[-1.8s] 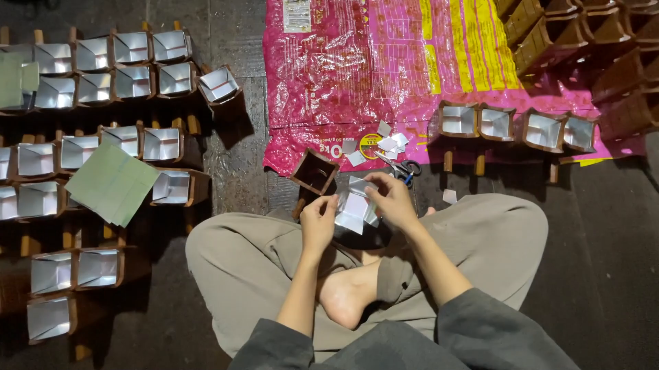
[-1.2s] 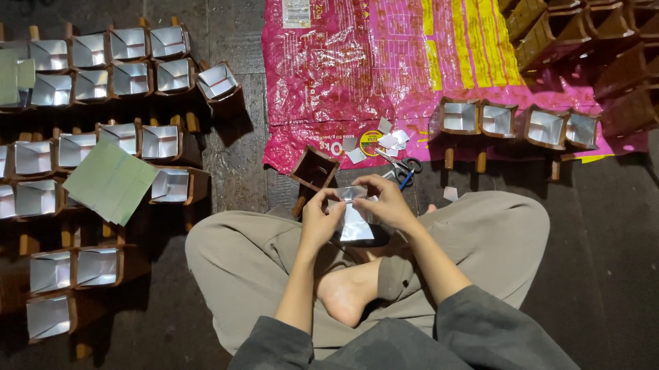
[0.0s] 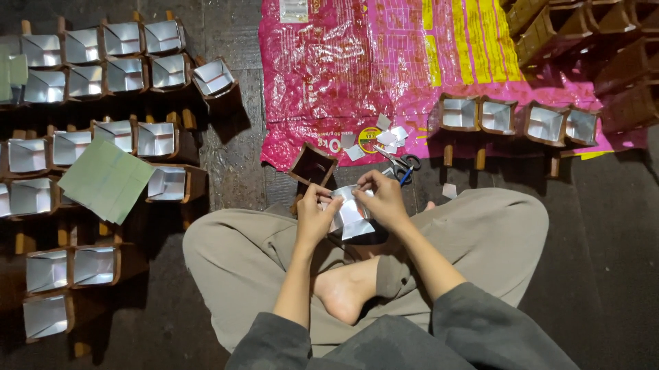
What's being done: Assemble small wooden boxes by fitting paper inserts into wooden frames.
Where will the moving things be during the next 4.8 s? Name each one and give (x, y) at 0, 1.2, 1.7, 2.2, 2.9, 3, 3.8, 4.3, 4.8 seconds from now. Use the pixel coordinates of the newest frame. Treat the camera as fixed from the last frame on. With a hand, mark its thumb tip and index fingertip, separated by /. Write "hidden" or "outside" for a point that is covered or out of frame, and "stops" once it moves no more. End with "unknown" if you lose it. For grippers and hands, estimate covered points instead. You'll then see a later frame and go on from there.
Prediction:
right hand: (355, 193)/(358, 185) (358, 191)/(359, 185) (355, 197)/(358, 186) (343, 202)/(360, 187) (351, 187)/(352, 171) (359, 188)/(361, 172) (346, 202)/(347, 184) (348, 196)/(352, 184) (354, 196)/(356, 190)

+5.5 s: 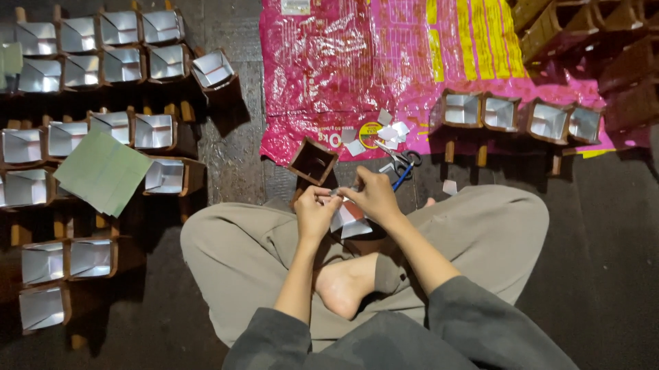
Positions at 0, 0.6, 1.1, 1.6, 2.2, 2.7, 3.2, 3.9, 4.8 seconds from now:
silver folded paper insert: (350, 216) (346, 216) (346, 216) (348, 212) (352, 208) (342, 185) (352, 184) (361, 180) (337, 179)
brown wooden box frame with handle: (313, 162) (313, 162) (313, 162) (313, 162) (313, 162) (313, 162) (313, 162) (329, 181) (337, 185)
left hand: (336, 200)/(330, 194) (333, 194)/(329, 193) (334, 199)/(329, 193) (335, 192)/(328, 193) (336, 197)/(325, 193) (324, 180)/(326, 187) (336, 182)/(334, 186) (322, 186)/(318, 186) (322, 183)/(319, 179)
right hand: (341, 192)/(358, 187) (333, 196)/(353, 191) (339, 195)/(355, 187) (346, 198)/(351, 184) (352, 181)/(351, 174) (366, 180)/(362, 182) (372, 178)/(371, 184) (379, 167)/(377, 174) (351, 171)/(354, 173)

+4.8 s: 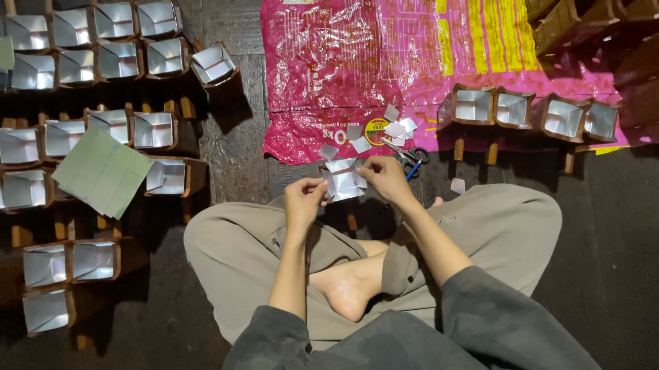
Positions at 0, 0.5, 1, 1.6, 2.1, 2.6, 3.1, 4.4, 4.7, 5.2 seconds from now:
silver folded paper insert: (343, 179) (342, 181) (345, 181) (343, 181) (347, 203) (342, 187) (324, 172) (489, 43) (476, 66) (483, 48)
brown wooden box frame with handle: (343, 185) (342, 184) (345, 183) (343, 183) (347, 204) (342, 188) (327, 173) (489, 45) (471, 71) (476, 56)
left hand: (328, 182)/(325, 179) (329, 182)/(326, 178) (335, 192)/(319, 172) (347, 196)/(319, 165) (342, 233)/(333, 182) (348, 213)/(328, 169) (340, 191)/(304, 164) (335, 187)/(317, 171) (337, 183)/(323, 170) (339, 182)/(326, 170)
right hand: (357, 170)/(360, 172) (351, 176)/(354, 154) (357, 186)/(356, 156) (341, 197)/(349, 153) (367, 217)/(348, 175) (369, 205)/(357, 162) (354, 206)/(355, 190) (525, 51)/(506, 34) (492, 74)/(483, 64) (464, 63)/(489, 35)

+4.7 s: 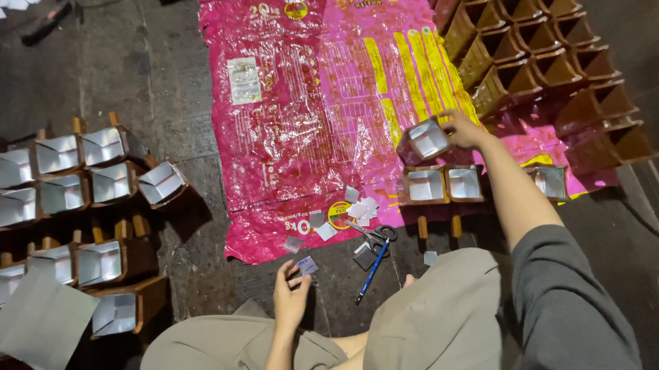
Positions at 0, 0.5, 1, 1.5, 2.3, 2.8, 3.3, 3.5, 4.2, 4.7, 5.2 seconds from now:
silver folded paper insert: (427, 139) (425, 135) (415, 145) (420, 152) stops
brown wooden box frame with handle: (424, 142) (421, 140) (411, 148) (416, 152) stops
brown wooden box frame with handle: outside outside outside outside outside (250, 297) (277, 270) (275, 277) (271, 277) (262, 279) (262, 279)
silver folded paper insert: outside outside outside outside outside (248, 294) (269, 272) (265, 274) (270, 274) (299, 288) outside
left hand: (307, 277)/(292, 262) (309, 276)/(295, 263) (310, 277)/(296, 263) outside outside (240, 325)/(237, 328) (254, 298)/(269, 295) (299, 295)/(275, 265) (283, 292)/(254, 266) (292, 308)/(242, 295) outside/(288, 356)
right hand: (444, 143)/(435, 134) (411, 149)/(431, 118) (420, 161)/(403, 122) (443, 233)/(446, 211) (390, 276)/(384, 259) (321, 290)/(318, 267) (316, 304)/(312, 276) (304, 314)/(298, 297) (286, 285)/(285, 264) (312, 280)/(308, 274) outside/(309, 365)

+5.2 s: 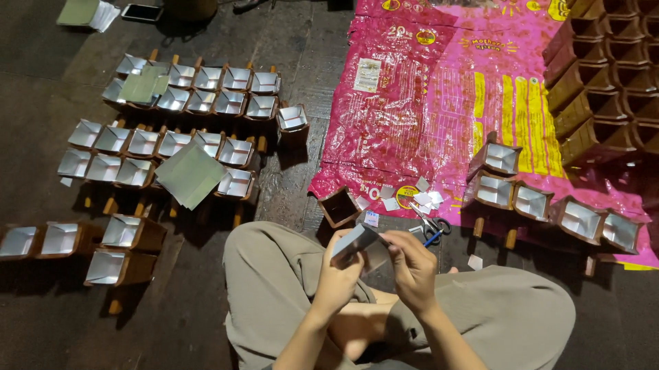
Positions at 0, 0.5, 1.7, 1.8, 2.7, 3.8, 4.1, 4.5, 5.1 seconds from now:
silver folded paper insert: (360, 247) (375, 264) (366, 249) (364, 248) (397, 264) (413, 291) (411, 284) (397, 276) (384, 265)
left hand: (362, 248)/(360, 237) (381, 258)/(373, 255) (372, 253)/(364, 238) (371, 249)/(363, 241) (388, 264)/(382, 258) (403, 283)/(397, 286) (407, 281)/(398, 279) (388, 268)/(384, 274) (380, 256)/(375, 260)
right hand: (391, 247)/(381, 236) (411, 245)/(413, 249) (400, 248)/(406, 240) (398, 252)/(409, 238) (420, 257)/(409, 254) (445, 279)/(458, 281) (448, 276)/(460, 277) (430, 270)/(445, 266) (416, 256)/(432, 258)

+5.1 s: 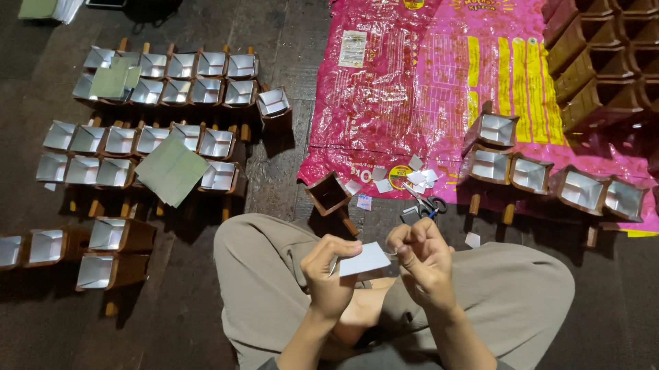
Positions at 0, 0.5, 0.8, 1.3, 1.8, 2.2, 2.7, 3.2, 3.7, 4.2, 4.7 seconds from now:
silver folded paper insert: (364, 260) (364, 250) (379, 227) (358, 234) (353, 244) (359, 251) (357, 241) (348, 240) (355, 243) (363, 261) (383, 269)
left hand: (365, 248)/(359, 252) (357, 254)/(357, 220) (357, 247)/(340, 208) (366, 244)/(364, 249) (362, 241)/(359, 229) (370, 249)/(362, 244) (362, 240)/(355, 231) (359, 238)/(351, 228) (374, 246)/(362, 233) (379, 253)/(375, 254) (386, 267)/(392, 259)
right hand: (402, 245)/(420, 246) (383, 248)/(384, 245) (418, 222)/(418, 224) (395, 238)/(388, 233) (396, 249)/(385, 245) (403, 237)/(405, 239) (400, 241)/(410, 229) (389, 241)/(398, 229) (400, 241)/(400, 217) (406, 250)/(388, 248) (426, 247)/(422, 243)

